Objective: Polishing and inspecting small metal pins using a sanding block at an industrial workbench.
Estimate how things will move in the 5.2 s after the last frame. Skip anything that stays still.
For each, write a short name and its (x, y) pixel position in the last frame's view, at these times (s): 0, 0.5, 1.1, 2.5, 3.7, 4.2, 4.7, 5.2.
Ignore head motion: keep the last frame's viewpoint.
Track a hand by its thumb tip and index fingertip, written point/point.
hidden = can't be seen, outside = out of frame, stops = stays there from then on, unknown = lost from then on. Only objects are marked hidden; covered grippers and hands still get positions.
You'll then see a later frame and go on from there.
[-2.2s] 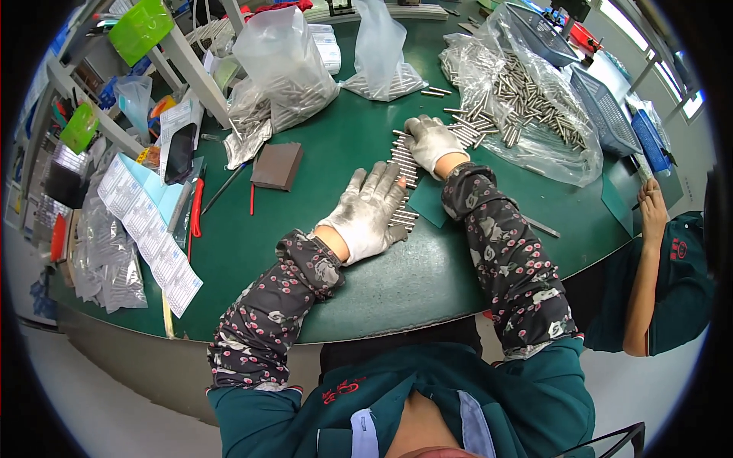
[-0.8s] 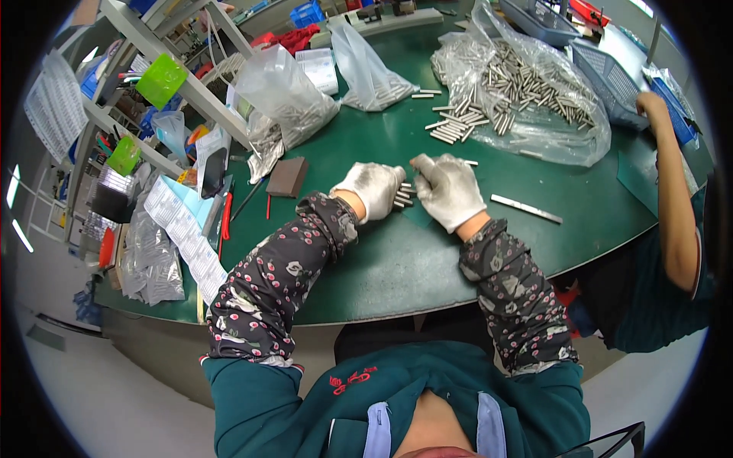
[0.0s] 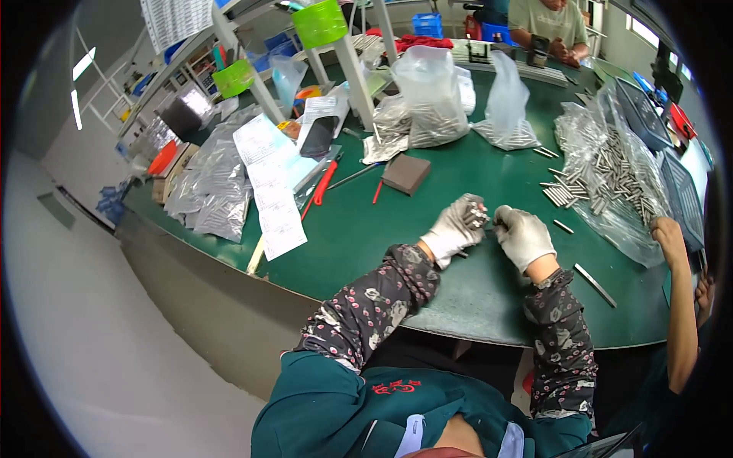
left hand: (484, 235)/(484, 205) (487, 236)/(487, 197) (483, 225)/(480, 194) (477, 220)/(469, 193) (488, 243)/(490, 192) (483, 240)/(488, 197) (483, 235)/(484, 201) (478, 233)/(480, 204)
right hand: (499, 227)/(501, 220) (488, 229)/(487, 217) (487, 233)/(486, 227) (480, 246)/(484, 244) (483, 224)/(483, 213) (483, 217)/(481, 208) (492, 224)/(486, 218) (501, 216)/(502, 207)

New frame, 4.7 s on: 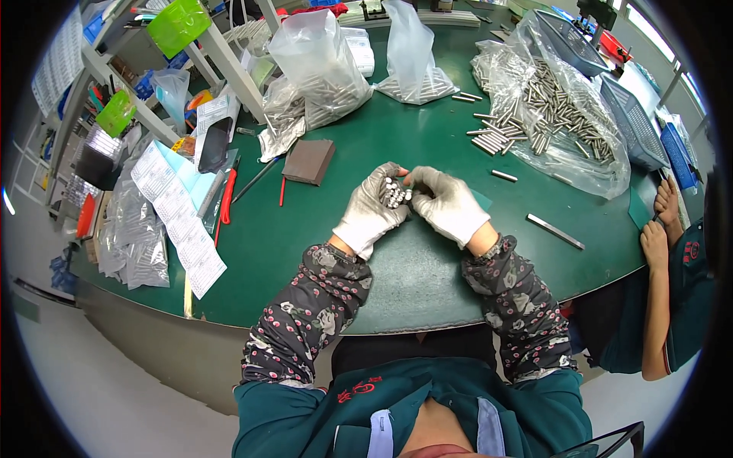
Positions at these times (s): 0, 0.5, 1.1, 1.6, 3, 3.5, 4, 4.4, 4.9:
bundle of small metal pins: (396, 192) (395, 193) (402, 182) (438, 185) (450, 189) (447, 193) (458, 191) (458, 194) (427, 220)
left hand: (413, 208)/(405, 170) (407, 206)/(402, 174) (420, 185)/(397, 160) (458, 190)/(450, 173) (439, 163)/(443, 141) (434, 171)/(429, 151) (446, 185)/(446, 169) (427, 176)/(427, 160) (392, 149)/(401, 145)
right hand: (419, 195)/(411, 189) (428, 183)/(427, 172) (423, 163)/(385, 182) (447, 163)/(424, 157) (456, 164)/(448, 163) (454, 167)/(445, 164) (462, 167)/(451, 168) (461, 166)/(455, 173) (426, 186)/(421, 193)

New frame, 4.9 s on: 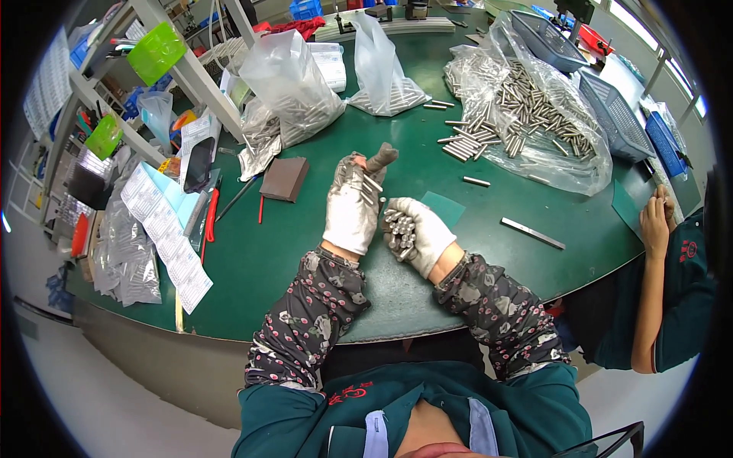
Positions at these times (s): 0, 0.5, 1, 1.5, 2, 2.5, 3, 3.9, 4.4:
bundle of small metal pins: (400, 230) (410, 223) (422, 220) (427, 210) (440, 196) (420, 213) (428, 188) (415, 200) (408, 204)
left hand: (359, 163)/(369, 159) (391, 178)/(403, 177) (427, 210)/(428, 175) (434, 202)/(398, 159) (400, 191)/(400, 183) (406, 194)/(405, 180) (391, 198)/(383, 180) (400, 205)/(401, 194) (407, 208)/(405, 197)
right hand: (397, 197)/(392, 204) (408, 192)/(398, 194) (416, 182)/(407, 185) (424, 175)/(418, 185) (444, 163)/(441, 167) (415, 177)/(415, 175) (424, 182)/(428, 180) (412, 198)/(415, 194) (402, 204)/(407, 194)

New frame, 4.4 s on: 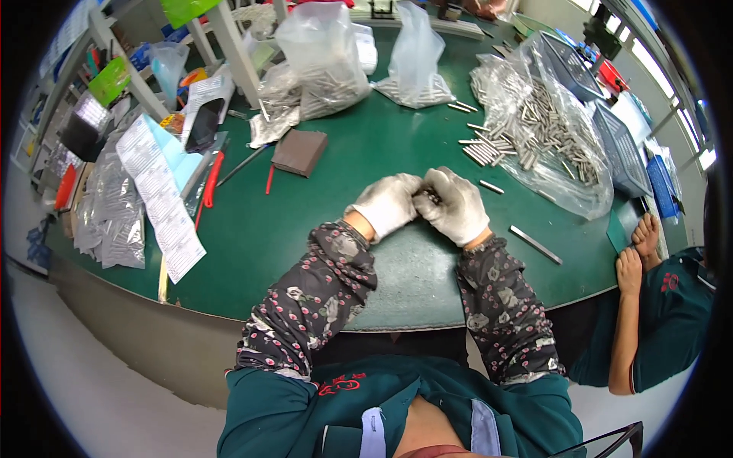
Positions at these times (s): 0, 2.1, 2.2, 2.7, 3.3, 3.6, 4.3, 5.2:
brown sanding block: (299, 152) (415, 228) (407, 229) (411, 223) (416, 216) stops
left hand: (423, 201)/(422, 190) (415, 240)/(398, 196) (416, 245)/(397, 196) (415, 241)/(393, 189) (419, 238)/(398, 196) (419, 239)/(398, 195) (423, 240)/(398, 191) (425, 236)/(396, 191)
right hand: (423, 196)/(429, 187) (398, 208)/(401, 204) (393, 207)/(398, 205) (398, 200)/(406, 201) (405, 198)/(413, 198) (408, 189)/(416, 191) stops

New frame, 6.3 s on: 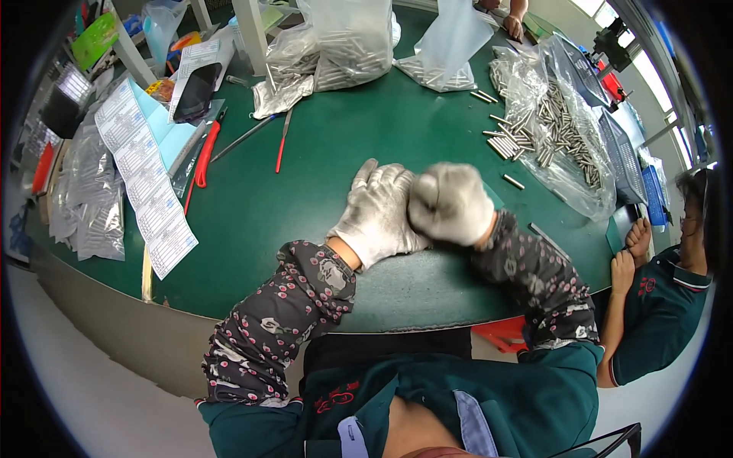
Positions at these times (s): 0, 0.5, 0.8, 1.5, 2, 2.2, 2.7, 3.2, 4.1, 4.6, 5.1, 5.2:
brown sanding block: (424, 215) (441, 206) (419, 204) (429, 211) stops
left hand: (427, 243)/(412, 177) (430, 239)/(413, 176) (424, 225)/(406, 181) (170, 82)/(177, 72) (200, 77)/(209, 68) (198, 81)/(213, 71) (206, 75)/(208, 69) (198, 80)/(206, 71) (183, 82)/(197, 68) (172, 110)/(195, 93) (179, 108)/(198, 93) (179, 108)/(198, 94)
right hand: (417, 197)/(431, 198) (454, 155)/(456, 160) (427, 177)/(435, 180) (439, 197)/(447, 193) (441, 209)/(453, 201) (440, 209)/(454, 201) (439, 207)/(455, 203) (439, 209)/(456, 204) (441, 210)/(458, 206) stops

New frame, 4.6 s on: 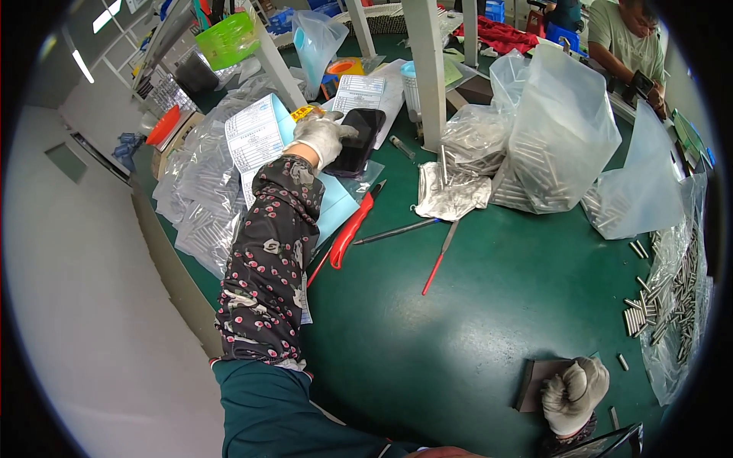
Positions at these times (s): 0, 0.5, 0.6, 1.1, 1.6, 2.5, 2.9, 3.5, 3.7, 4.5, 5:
left hand: (324, 144)/(354, 133) (332, 146)/(357, 135) (333, 146)/(357, 136) (324, 152)/(350, 140) (329, 146)/(349, 132) (417, 257)/(464, 222) (485, 384)/(506, 320) (408, 210)/(416, 166) (313, 151)/(334, 130) (327, 143)/(344, 121) (510, 390)/(538, 313)
right hand: (556, 380)/(567, 380) (556, 376)/(568, 383) (555, 376)/(568, 383) (555, 378)/(567, 382) (555, 379)/(568, 382) (561, 351)/(565, 358) (556, 355)/(561, 361) (557, 361)/(563, 366) (556, 367)/(564, 370) (555, 373)/(564, 376) (553, 346)/(562, 349)

